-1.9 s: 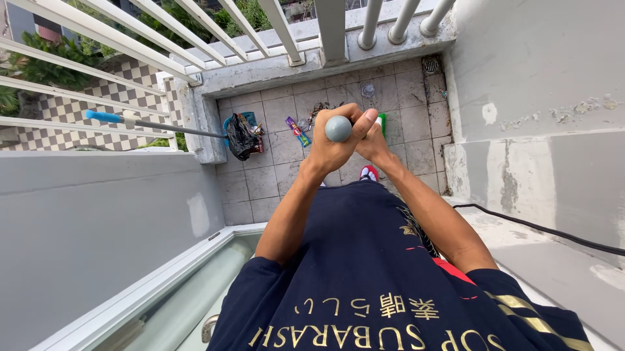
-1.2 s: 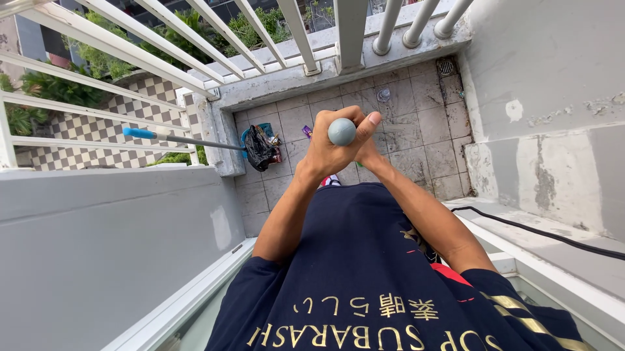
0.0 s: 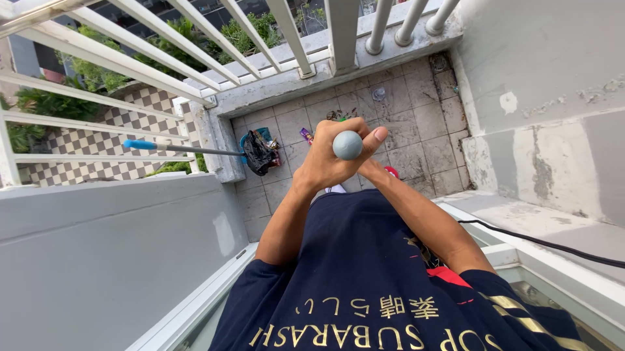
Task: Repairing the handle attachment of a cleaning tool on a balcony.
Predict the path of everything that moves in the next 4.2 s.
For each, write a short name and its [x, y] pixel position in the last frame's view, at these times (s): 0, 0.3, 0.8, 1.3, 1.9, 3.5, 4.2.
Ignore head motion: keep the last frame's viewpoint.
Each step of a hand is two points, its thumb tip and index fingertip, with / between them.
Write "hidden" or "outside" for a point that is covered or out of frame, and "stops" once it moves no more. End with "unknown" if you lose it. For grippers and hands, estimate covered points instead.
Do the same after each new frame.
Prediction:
green and white broom with grey handle cap: [348, 144] [375, 138] [429, 141] [428, 147] [409, 148] [318, 136] [316, 139]
left hand: [382, 136]/[365, 150] [419, 129]/[395, 147] [454, 126]/[436, 145] [461, 129]/[440, 148] [440, 130]/[422, 149] [340, 123]/[328, 142] [336, 127]/[322, 147]
right hand: [324, 143]/[316, 146] [354, 141]/[361, 141] [405, 144]/[407, 143] [405, 148]/[408, 145] [390, 149]/[390, 146] [303, 141]/[308, 141] [303, 137]/[297, 141]

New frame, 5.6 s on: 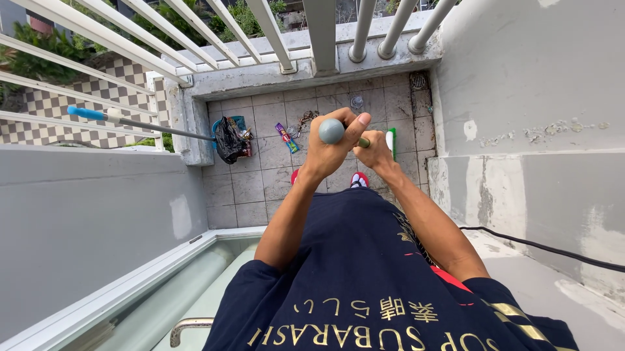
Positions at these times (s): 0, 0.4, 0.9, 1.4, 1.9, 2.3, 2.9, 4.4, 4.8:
green and white broom with grey handle cap: [361, 141] [363, 144] [338, 140] [292, 117] [254, 109] [242, 109] [247, 115] [386, 99] [379, 96]
left hand: [366, 118]/[355, 139] [374, 128]/[361, 145] [340, 120]/[329, 139] [296, 100]/[287, 120] [253, 92]/[245, 111] [234, 90]/[228, 109] [251, 96]/[244, 115] [394, 68]/[385, 88] [391, 71]/[382, 91]
right hand: [355, 141]/[358, 149] [350, 146]/[352, 142] [329, 142]/[332, 140] [287, 123]/[292, 121] [256, 118]/[265, 120] [247, 120]/[258, 121] [247, 118]/[250, 119] [375, 103]/[377, 109] [364, 104]/[368, 106]

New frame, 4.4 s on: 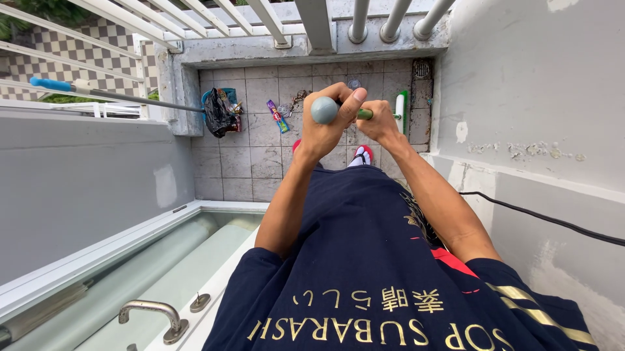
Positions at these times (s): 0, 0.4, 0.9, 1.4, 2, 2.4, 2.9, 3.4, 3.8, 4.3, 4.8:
green and white broom with grey handle cap: [362, 114] [356, 110] [316, 101] [255, 89] [215, 85] [222, 87] [259, 87] [337, 70] [385, 65] [397, 67] [370, 62]
clear plastic cup: [353, 85] [353, 85] [353, 85] [324, 79] [228, 60] [280, 72] [305, 78] stops
left hand: [362, 93]/[354, 111] [357, 98]/[350, 114] [305, 84]/[301, 103] [237, 68]/[239, 89] [195, 60]/[197, 82] [206, 61]/[207, 82] [257, 54]/[252, 76] [329, 35]/[320, 62] [393, 28]/[381, 56] [417, 32]/[403, 59] [388, 30]/[377, 57]
right hand: [358, 111]/[359, 119] [347, 111]/[351, 112] [307, 103]/[314, 103] [264, 94]/[267, 90] [228, 95]/[234, 94] [232, 93]/[245, 96] [262, 90]/[273, 94] [327, 79]/[332, 77] [376, 74]/[377, 79] [376, 79]/[376, 73] [353, 77]/[355, 70]

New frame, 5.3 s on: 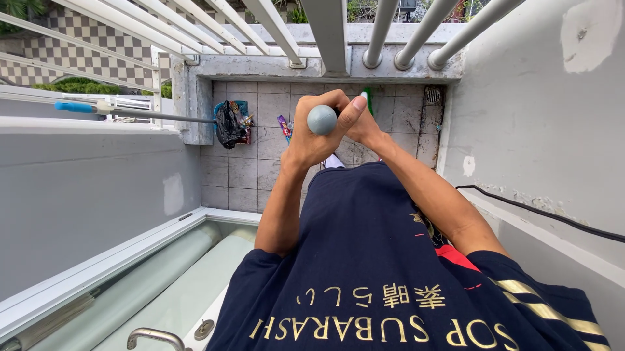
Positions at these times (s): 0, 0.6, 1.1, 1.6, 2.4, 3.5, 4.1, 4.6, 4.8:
green and white broom with grey handle cap: [339, 114] [293, 116] [320, 120] [375, 125] [443, 122] [429, 121] [354, 114] [285, 110] [262, 110]
left hand: [360, 103]/[350, 122] [303, 105]/[293, 124] [353, 106]/[343, 122] [442, 112]/[413, 131] [483, 106]/[460, 126] [464, 109]/[447, 127] [357, 97]/[349, 116] [263, 95]/[263, 113] [243, 96]/[244, 115]
right hand: [326, 121]/[328, 113] [292, 124]/[297, 120] [311, 122]/[318, 122] [355, 124]/[366, 127] [417, 120]/[418, 124] [403, 122]/[401, 119] [339, 117]/[342, 112] [282, 114]/[285, 107] [267, 115]/[269, 107]

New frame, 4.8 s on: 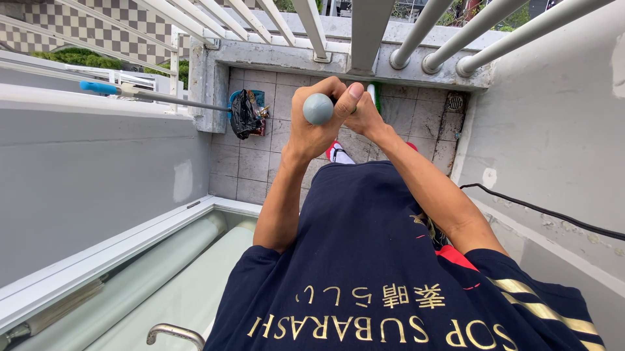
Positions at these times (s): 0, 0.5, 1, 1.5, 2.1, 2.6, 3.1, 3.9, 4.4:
green and white broom with grey handle cap: [341, 105] [330, 108] [382, 119] [475, 124] [492, 127] [456, 123] [364, 113] [300, 112] [307, 117]
left hand: [359, 91]/[346, 110] [362, 95]/[345, 115] [452, 103]/[426, 121] [529, 112]/[503, 130] [555, 121]/[528, 137] [506, 115]/[482, 132] [382, 101]/[366, 119] [312, 102]/[302, 119] [330, 108]/[323, 123]
right hand: [329, 110]/[331, 101] [319, 111]/[324, 108] [369, 119]/[376, 116] [446, 123]/[442, 127] [455, 127]/[454, 125] [421, 123]/[422, 118] [345, 117]/[348, 108] [298, 114]/[303, 110] [302, 114]/[310, 117]

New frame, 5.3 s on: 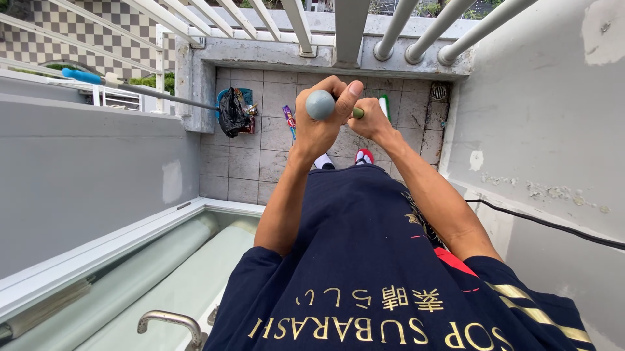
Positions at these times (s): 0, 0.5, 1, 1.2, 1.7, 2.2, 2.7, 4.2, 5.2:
green and white broom with grey handle cap: [356, 112] [377, 119] [355, 112] [330, 105] [279, 96] [250, 89] [241, 91] [311, 128] [313, 125]
left hand: [357, 88]/[347, 109] [387, 96]/[376, 116] [362, 87]/[350, 107] [326, 79]/[316, 101] [258, 72]/[255, 91] [215, 63]/[218, 83] [203, 65]/[205, 89] [298, 109]/[293, 129] [307, 105]/[298, 125]
right hand: [352, 116]/[349, 119] [366, 121]/[362, 125] [347, 114]/[347, 116] [327, 109]/[330, 110] [277, 100]/[282, 94] [254, 96]/[260, 93] [243, 99]/[250, 95] [313, 130]/[307, 132] [310, 124]/[307, 129]

